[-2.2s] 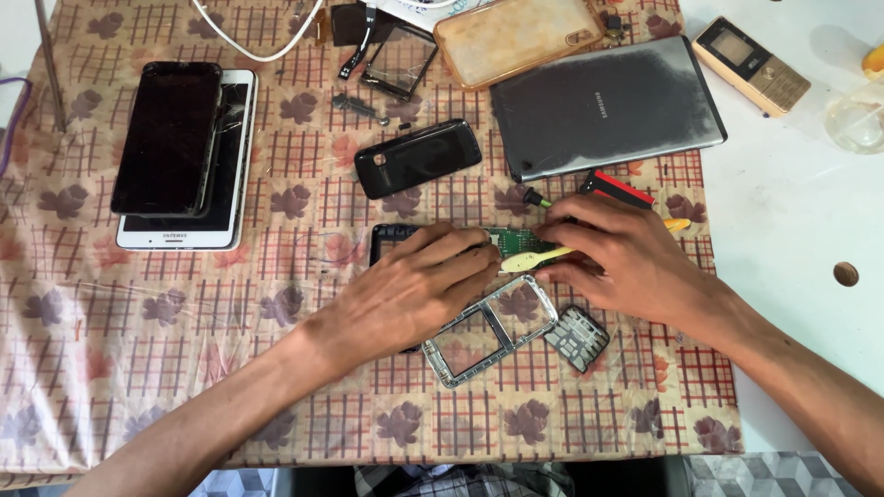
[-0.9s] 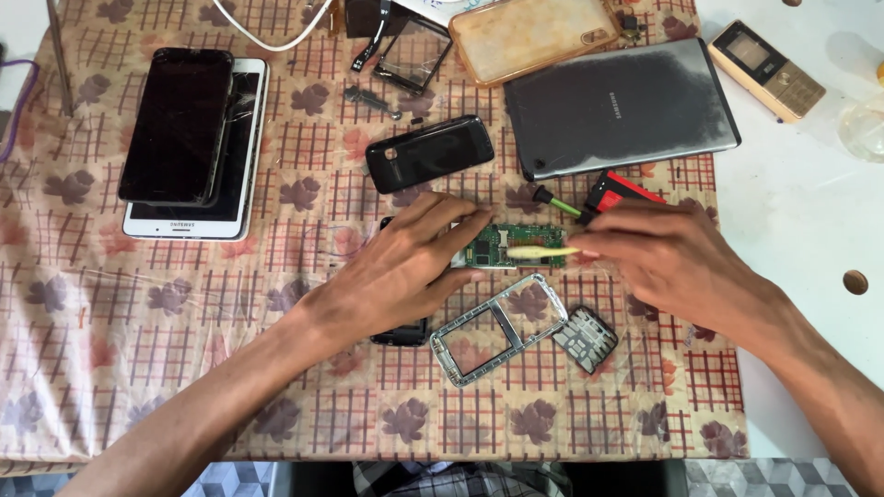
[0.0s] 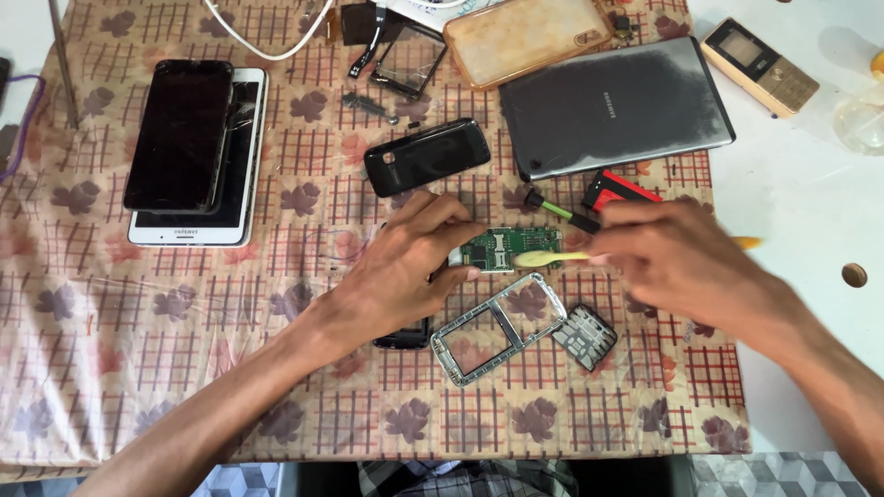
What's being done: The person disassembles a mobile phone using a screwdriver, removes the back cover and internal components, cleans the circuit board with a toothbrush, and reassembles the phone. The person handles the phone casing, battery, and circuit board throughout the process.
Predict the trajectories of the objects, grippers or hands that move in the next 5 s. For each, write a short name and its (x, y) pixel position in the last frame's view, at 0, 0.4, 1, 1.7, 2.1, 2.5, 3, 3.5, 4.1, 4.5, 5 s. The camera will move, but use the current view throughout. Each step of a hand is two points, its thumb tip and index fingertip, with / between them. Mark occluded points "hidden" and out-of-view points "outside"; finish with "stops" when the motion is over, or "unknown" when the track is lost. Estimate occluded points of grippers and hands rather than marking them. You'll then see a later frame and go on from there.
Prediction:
yellow toothbrush: (575, 255) (526, 261) (523, 259) (520, 254) (496, 253) (568, 233) (575, 238) (568, 234) (536, 252) (547, 262) (557, 266)
left hand: (470, 276)/(482, 228) (471, 277)/(482, 231) (465, 276)/(482, 233) (465, 273)/(494, 204) (462, 268)/(495, 193) (464, 271)/(493, 193) (455, 271)/(487, 194) (457, 270)/(488, 200) (455, 272)/(488, 209) stops
right hand: (620, 258)/(594, 258) (583, 276)/(554, 268) (579, 271)/(542, 263) (576, 267)/(539, 257) (555, 249)/(522, 252) (598, 248)/(580, 240) (612, 248)/(593, 252) (610, 250)/(580, 248) (578, 266)/(558, 262) (593, 274)/(562, 270) (596, 272)/(572, 273)

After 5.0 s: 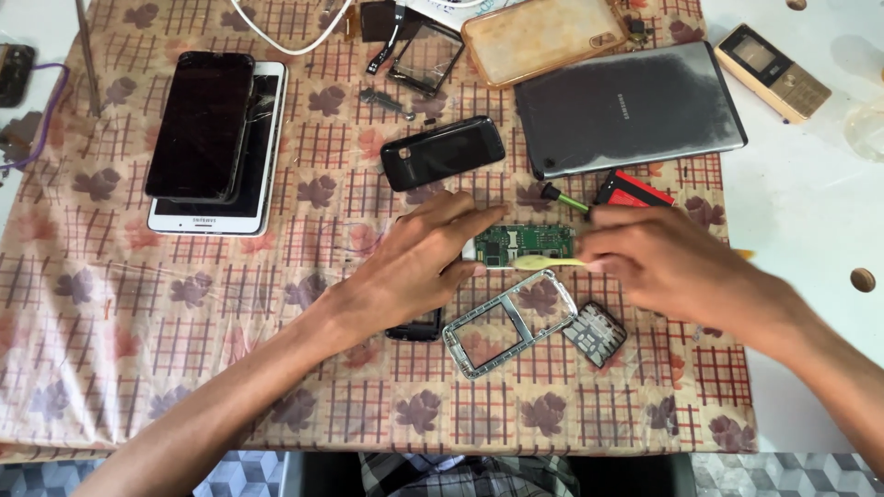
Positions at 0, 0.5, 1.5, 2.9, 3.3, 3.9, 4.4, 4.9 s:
yellow toothbrush: (569, 262) (540, 270) (536, 265) (600, 261) (574, 229) (564, 204) (690, 288) (598, 237)
green circuit board: (519, 246) (518, 243) (517, 243) (525, 247) (525, 243) (517, 225) (509, 242) (525, 266)
left hand: (468, 264)/(504, 206) (468, 267)/(499, 209) (463, 262)/(500, 208) (468, 266)/(502, 233) (446, 259)/(505, 221) (453, 242)/(504, 212) (480, 265)/(508, 219) (502, 247)/(527, 257)
right hand: (609, 269)/(584, 270) (591, 275)/(561, 274) (593, 276)/(555, 267) (646, 330)/(637, 279) (625, 285)/(606, 238) (603, 248)/(584, 201) (529, 300)/(529, 249) (559, 273)/(555, 261)

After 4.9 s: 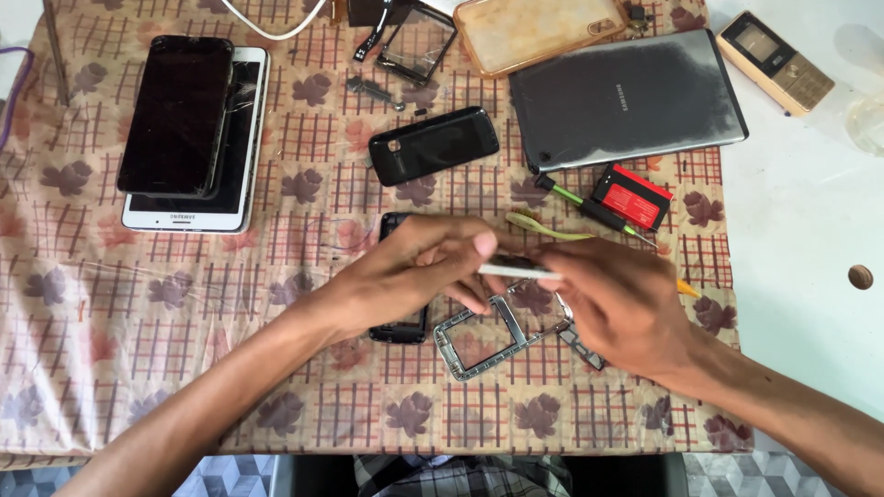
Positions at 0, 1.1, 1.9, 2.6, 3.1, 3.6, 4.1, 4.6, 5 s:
green circuit board: (518, 269) (522, 277) (500, 232) (513, 255) (502, 252) stops
silver phone front frame: (499, 329) (499, 329) (499, 329) (508, 339) (507, 340) (511, 345) (512, 336) stops
grey phone keypad: (581, 347) (581, 347) (581, 347) (597, 341) (541, 314) (539, 329) stops
left hand: (494, 249)/(520, 259) (484, 275)/(500, 261) (471, 233)/(481, 224) (477, 308)/(490, 268) (496, 352)/(510, 274) (492, 386)/(537, 281) (468, 351)/(551, 272) (461, 350)/(548, 282) (464, 347)/(539, 279)
right hand: (552, 274)/(548, 262) (548, 290)/(544, 267) (603, 328)/(594, 290) (614, 355)/(606, 329) (564, 324)/(541, 293) (569, 365)/(535, 315) (568, 359)/(538, 315) (566, 352)/(544, 324) (573, 347)/(549, 328)

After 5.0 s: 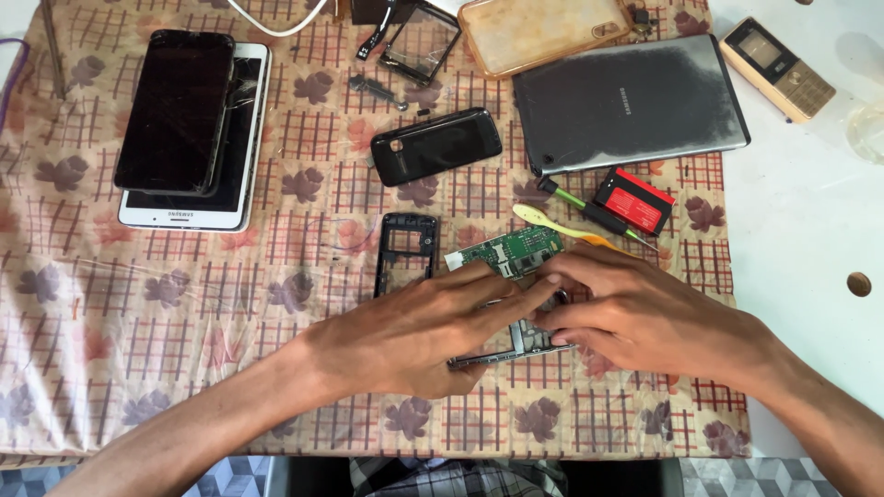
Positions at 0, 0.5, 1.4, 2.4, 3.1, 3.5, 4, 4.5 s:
green circuit board: (506, 253) (506, 253) (506, 253) (506, 253) (509, 259) (523, 254) (518, 267) (522, 277)
silver phone front frame: (512, 337) (512, 330) (533, 306) (527, 329) (530, 316) (524, 344) stops
grey phone keypad: (541, 333) (543, 324) hidden (554, 323) (568, 327) (559, 346) stops
left hand: (466, 348)/(543, 280) (487, 378)/(503, 326) (473, 315)/(510, 303) (502, 352)/(515, 335) (493, 337)/(530, 329) (482, 301)/(516, 287) (473, 279)/(492, 243) (483, 296)/(490, 254)
right hand: (574, 348)/(550, 329) (581, 370)/(566, 335) (566, 308)/(553, 308) (593, 357)/(565, 334) (558, 297)/(554, 268) (541, 294)/(542, 242) (533, 298)/(545, 251) (530, 302)/(543, 256)

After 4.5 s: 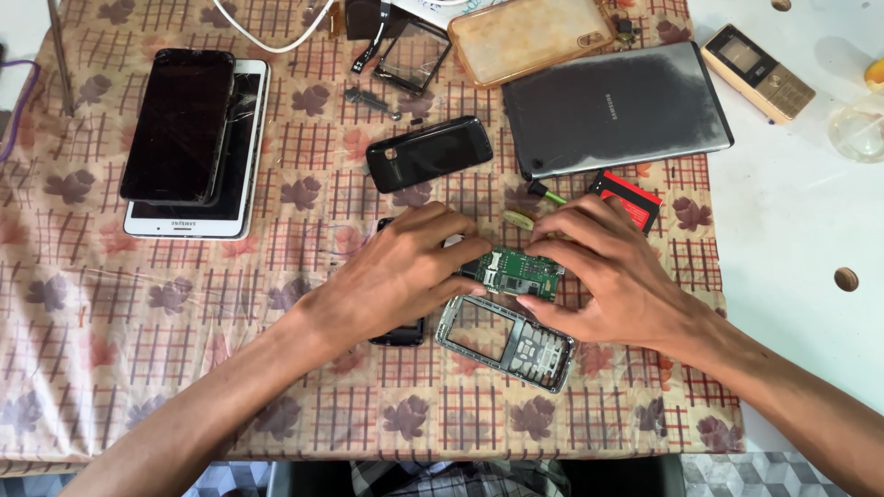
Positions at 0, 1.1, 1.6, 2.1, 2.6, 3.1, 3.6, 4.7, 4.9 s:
green circuit board: (511, 271) (523, 346) (512, 325) (512, 298) (514, 298) (515, 297) (515, 296) stops
silver phone front frame: (504, 341) (508, 371) (507, 346) (511, 323) (513, 323) (515, 323) (514, 321) (528, 273) (527, 271)
left hand: (479, 295)/(485, 254) (467, 368)/(488, 324) (479, 354)/(500, 295) (464, 327)/(467, 304) (469, 334)/(479, 256) (461, 325)/(476, 258) (461, 324)/(464, 272) (489, 264)/(498, 241) (486, 268)/(489, 267)
right hand: (526, 301)/(536, 255) (534, 383)/(548, 327) (529, 365)/(534, 315) (545, 338)/(531, 301) (567, 324)/(550, 287) (570, 315)/(552, 288) (598, 294)/(555, 288) (529, 315)/(520, 260) (530, 312)/(523, 263)

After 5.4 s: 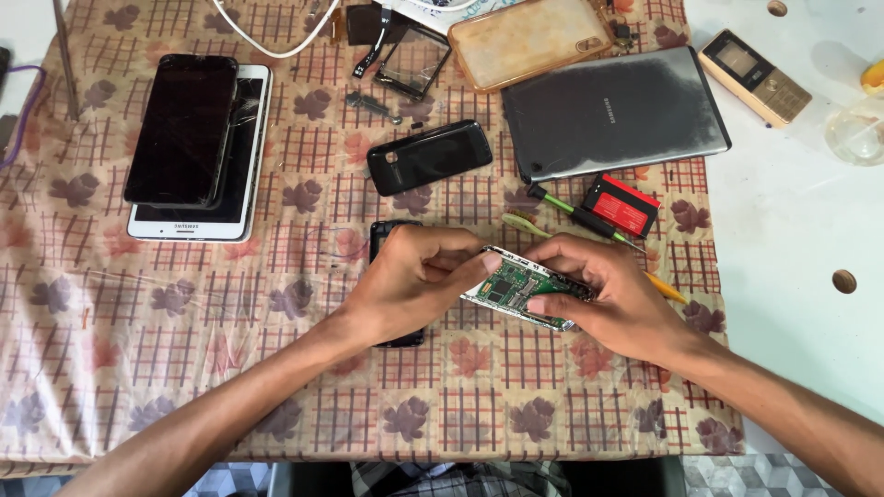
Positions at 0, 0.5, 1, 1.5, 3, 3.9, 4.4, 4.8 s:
green circuit board: (517, 287) (514, 285) (527, 271) (524, 267) (525, 261) (504, 271) (507, 276) (510, 280)
silver phone front frame: (526, 266) (522, 263) (517, 293) (510, 285) (520, 251) (500, 262) (502, 268) (503, 273)
left hand: (491, 262)/(495, 270) (479, 253)/(485, 261) (480, 269)/(503, 219) (483, 264)/(498, 222) (488, 260)/(500, 220) (476, 225)/(496, 249) (470, 225)/(500, 244) (474, 229)/(501, 252)
right hand: (529, 311)/(519, 268) (530, 303)/(521, 248) (525, 312)/(518, 236) (526, 299)/(514, 241) (533, 284)/(531, 241) (517, 319)/(507, 235) (520, 324)/(503, 239) (524, 331)/(501, 255)

